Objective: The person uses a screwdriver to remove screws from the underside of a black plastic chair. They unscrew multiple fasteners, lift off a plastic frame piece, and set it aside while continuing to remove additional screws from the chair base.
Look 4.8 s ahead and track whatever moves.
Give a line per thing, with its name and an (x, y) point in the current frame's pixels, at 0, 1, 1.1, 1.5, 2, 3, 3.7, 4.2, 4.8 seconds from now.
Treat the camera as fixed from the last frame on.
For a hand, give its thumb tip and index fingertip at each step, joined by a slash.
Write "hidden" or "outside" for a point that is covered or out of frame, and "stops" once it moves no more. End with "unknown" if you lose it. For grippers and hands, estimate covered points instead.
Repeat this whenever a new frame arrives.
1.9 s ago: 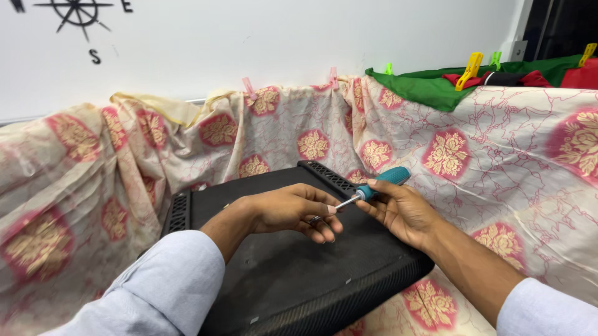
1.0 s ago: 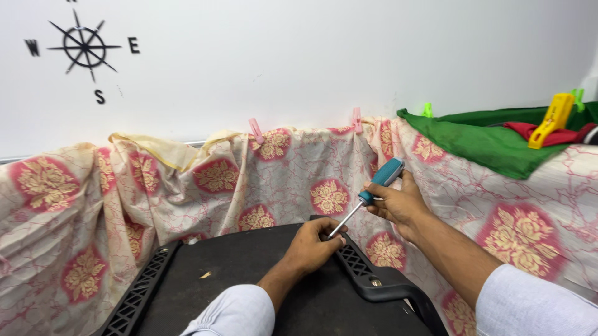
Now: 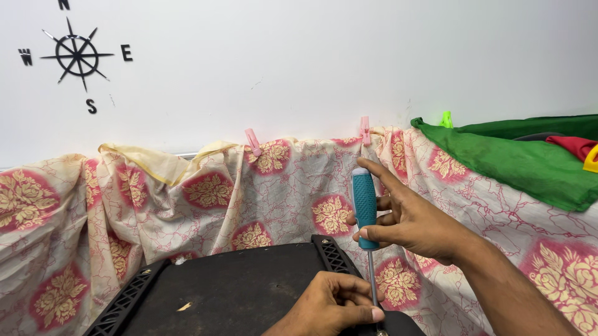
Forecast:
teal-handled screwdriver: (368, 243) (369, 247) (370, 247) (375, 249) (372, 252) (378, 249) (371, 250) (375, 242) (373, 244)
left hand: (379, 317)/(375, 312) (379, 319)/(380, 310) (380, 319)/(380, 314) (382, 323)/(381, 322) (382, 325)/(382, 322) (383, 320)/(384, 277) (370, 252)/(372, 227) (392, 248)/(375, 227) (386, 256)/(384, 232)
right hand: (356, 231)/(358, 157) (361, 238)/(356, 165) (362, 237)/(360, 165) (357, 210)/(362, 173) (365, 214)/(352, 177) (372, 211)/(366, 171) (365, 215)/(357, 174) (369, 199)/(360, 176) (368, 200)/(362, 172)

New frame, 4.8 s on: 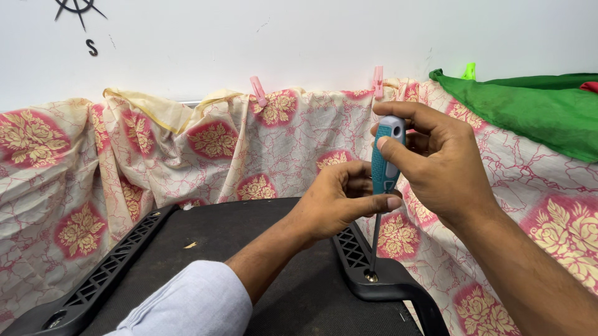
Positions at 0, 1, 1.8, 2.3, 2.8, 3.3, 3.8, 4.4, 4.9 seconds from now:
teal-handled screwdriver: (381, 189) (379, 196) (380, 199) (383, 197) (382, 198) (380, 199) stops
left hand: (394, 203)/(394, 181) (376, 298)/(386, 266) stops
right hand: (380, 142)/(377, 111) (373, 152)/(376, 104) (362, 158)/(366, 129) (368, 151)/(374, 123) (370, 158)/(374, 130) (358, 160)/(365, 127) (369, 159)/(372, 129) (362, 162)/(374, 111) (360, 170)/(366, 124)

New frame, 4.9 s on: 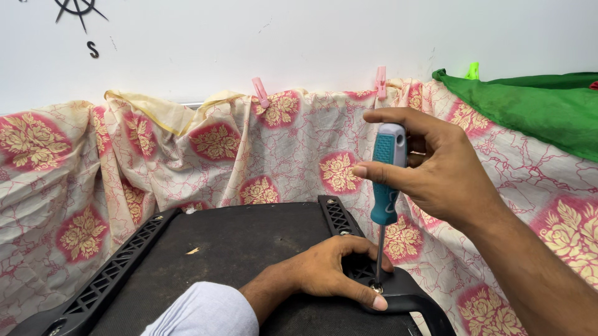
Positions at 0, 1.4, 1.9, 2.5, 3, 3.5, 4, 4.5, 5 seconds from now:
teal-handled screwdriver: (384, 207) (340, 155) (341, 154) (330, 153) (329, 152) stops
left hand: (380, 306)/(387, 272) (371, 291)/(384, 267) (372, 287)/(384, 267) stops
right hand: (364, 174)/(369, 126) (333, 133)/(344, 112) (337, 128)/(339, 103) (320, 129)/(324, 112) (318, 128)/(325, 105) (319, 129)/(316, 106) (312, 130)/(314, 116) (319, 125)/(317, 114) (311, 131)/(318, 113)

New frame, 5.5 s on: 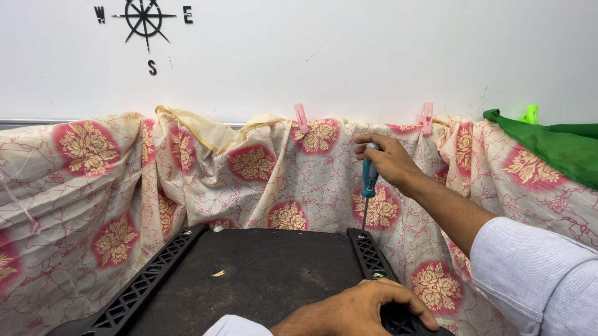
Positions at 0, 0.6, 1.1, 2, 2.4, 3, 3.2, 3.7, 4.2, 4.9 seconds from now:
teal-handled screwdriver: (368, 189) (374, 189) (362, 188) (367, 189) (390, 190) (441, 219) (448, 220) (453, 237) (434, 245) (433, 256)
left hand: outside/(424, 325) outside/(424, 326) outside/(424, 326) outside/(423, 326) outside/(423, 327) outside/(421, 331) outside/(417, 330) outside/(404, 328) outside outside
right hand: (366, 152)/(356, 141) (371, 152)/(365, 135) (358, 166)/(356, 136) (363, 166)/(362, 139) (393, 156)/(394, 123) (464, 170)/(475, 138) (476, 170)/(488, 140) (464, 186)/(481, 144) (431, 191)/(439, 151) (425, 203)/(425, 159)

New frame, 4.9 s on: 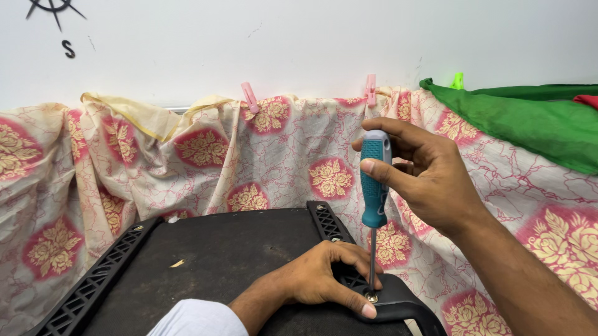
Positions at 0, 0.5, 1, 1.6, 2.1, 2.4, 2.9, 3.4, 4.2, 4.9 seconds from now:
teal-handled screwdriver: (374, 213) (359, 218) (375, 216) (373, 217) (378, 216) (374, 221) (368, 220) (371, 222) stops
left hand: (368, 316)/(374, 293) (368, 319)/(369, 294) (370, 313)/(383, 291) (370, 314)/(379, 294) (369, 312)/(380, 291) (370, 312)/(380, 291) (372, 313)/(380, 293) (372, 271)/(395, 253) (379, 273)/(375, 264) (378, 256)/(389, 220)
right hand: (363, 167)/(362, 127) (344, 172)/(340, 137) (357, 171)/(362, 137) (357, 177)/(362, 140) (366, 169)/(366, 134) (377, 173)/(362, 135) (359, 175)/(350, 132) (362, 162)/(355, 142) (357, 175)/(355, 146) (365, 171)/(359, 145)

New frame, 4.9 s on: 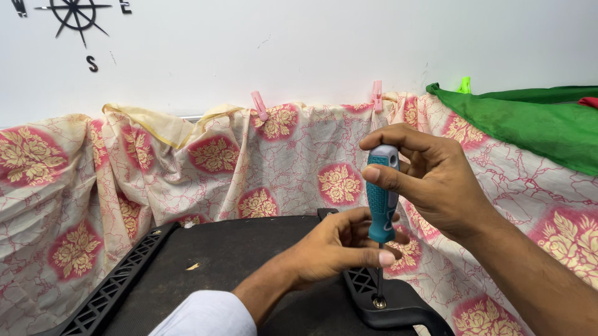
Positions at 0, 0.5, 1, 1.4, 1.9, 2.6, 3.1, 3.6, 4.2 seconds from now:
left hand: (384, 258)/(395, 223) (387, 242)/(379, 221) (383, 224)/(398, 200) (407, 233)/(387, 208) (394, 225)/(403, 207) (408, 230)/(397, 204) (402, 230)/(381, 197) (380, 224)/(397, 193) (414, 231)/(388, 218)
right hand: (369, 175)/(364, 150) (376, 178)/(362, 147) (372, 180)/(367, 146) (372, 169)/(372, 150) (366, 172)/(365, 147) (357, 176)/(353, 150) (362, 171)/(355, 148) (364, 174)/(360, 153) (370, 184)/(365, 158)

